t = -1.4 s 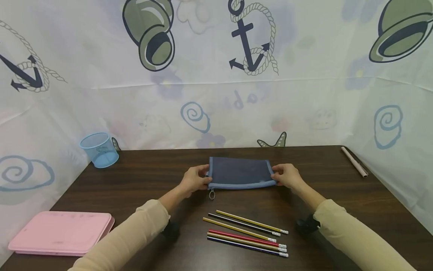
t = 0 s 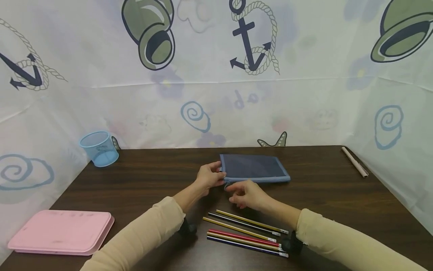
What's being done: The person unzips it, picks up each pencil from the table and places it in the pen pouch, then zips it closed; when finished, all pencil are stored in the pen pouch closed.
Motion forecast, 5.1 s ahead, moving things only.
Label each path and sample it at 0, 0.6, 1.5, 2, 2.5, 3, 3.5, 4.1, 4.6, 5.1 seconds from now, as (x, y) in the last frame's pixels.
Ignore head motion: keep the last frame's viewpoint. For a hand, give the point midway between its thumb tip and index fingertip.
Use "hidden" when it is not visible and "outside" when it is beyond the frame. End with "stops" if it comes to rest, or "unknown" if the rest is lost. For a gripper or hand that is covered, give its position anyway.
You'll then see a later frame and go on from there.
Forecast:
blue mesh pen pouch: (253, 168) (251, 169) (239, 171) (242, 170) (244, 170) (246, 169) (250, 161) (248, 163) (248, 164) (248, 168)
left hand: (218, 169) (215, 171) (201, 172) (204, 169) (206, 168) (205, 167) (227, 180) (232, 175) (232, 175) (235, 173)
right hand: (223, 195) (235, 187) (276, 179) (270, 171) (270, 173) (271, 174) (273, 174) (271, 177) (271, 179) (275, 175)

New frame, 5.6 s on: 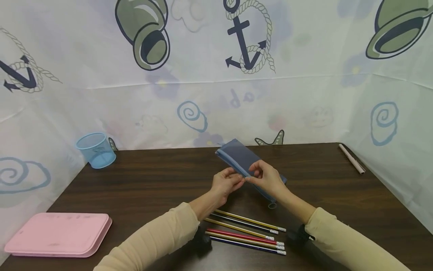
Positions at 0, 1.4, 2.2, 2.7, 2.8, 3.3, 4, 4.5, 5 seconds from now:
blue mesh pen pouch: (249, 167) (259, 174) (260, 172) (259, 172) (258, 173) stops
yellow pencil: (250, 220) (250, 220) (231, 196) (239, 174) (243, 173) (249, 171) (251, 169) hidden hidden
left hand: (236, 173) (235, 211) (217, 197) (233, 175) (237, 173) (245, 171) (249, 175) (246, 182) (229, 219)
right hand: (243, 175) (260, 163) (262, 162) (258, 163) (258, 163) stops

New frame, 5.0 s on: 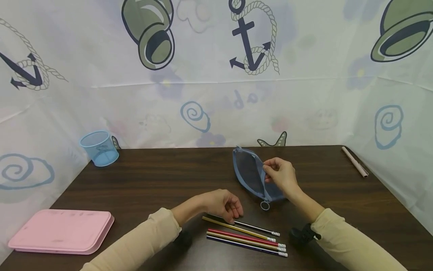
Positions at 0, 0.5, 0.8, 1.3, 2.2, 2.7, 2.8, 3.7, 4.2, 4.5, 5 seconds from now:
black pencil: (244, 224) (239, 218) (230, 193) (241, 174) (254, 170) hidden hidden hidden hidden hidden hidden
yellow pencil: (239, 229) (239, 229) (239, 229) (239, 229) (239, 229) (239, 229) (239, 229) (239, 230) (240, 227) (235, 220) (236, 182)
left hand: (231, 219) (225, 215) (221, 198) (235, 173) (249, 175) (246, 205) (242, 212) (230, 226) (229, 224) (225, 219) (232, 179)

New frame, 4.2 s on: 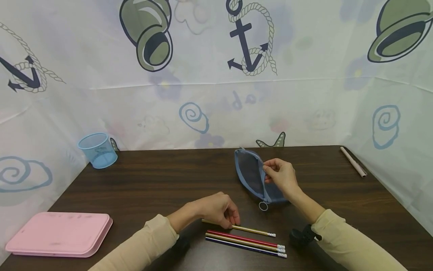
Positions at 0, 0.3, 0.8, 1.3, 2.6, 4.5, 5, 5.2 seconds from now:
yellow pencil: (239, 228) (234, 221) (235, 183) (250, 177) hidden hidden hidden hidden
red pencil: (245, 239) (245, 239) (245, 239) (245, 239) (245, 239) (235, 212) (238, 183) (244, 181)
left hand: (227, 226) (223, 220) (230, 180) (244, 172) (235, 233) (225, 214) (233, 180) (238, 177)

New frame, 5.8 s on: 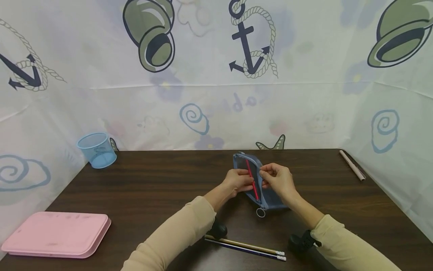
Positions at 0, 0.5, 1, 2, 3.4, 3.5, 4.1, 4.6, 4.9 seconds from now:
gold pencil: (245, 245) (245, 245) (245, 245) (245, 241) (243, 228) (242, 222) (239, 183) (252, 181) (254, 180)
left hand: (246, 175) (249, 181) (238, 233) (234, 237) (229, 226) (228, 222) (234, 181) (245, 177) (249, 178)

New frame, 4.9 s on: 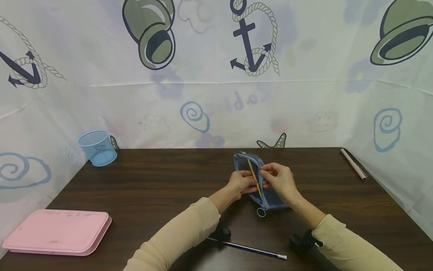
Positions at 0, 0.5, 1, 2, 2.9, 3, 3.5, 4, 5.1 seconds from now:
navy blue pencil: (246, 248) (246, 248) (246, 248) (246, 245) (231, 198) (233, 193) (248, 180) (254, 181) hidden
left hand: (250, 177) (249, 180) (240, 235) (236, 243) (228, 196) (229, 190) (242, 175) (246, 176) (222, 161)

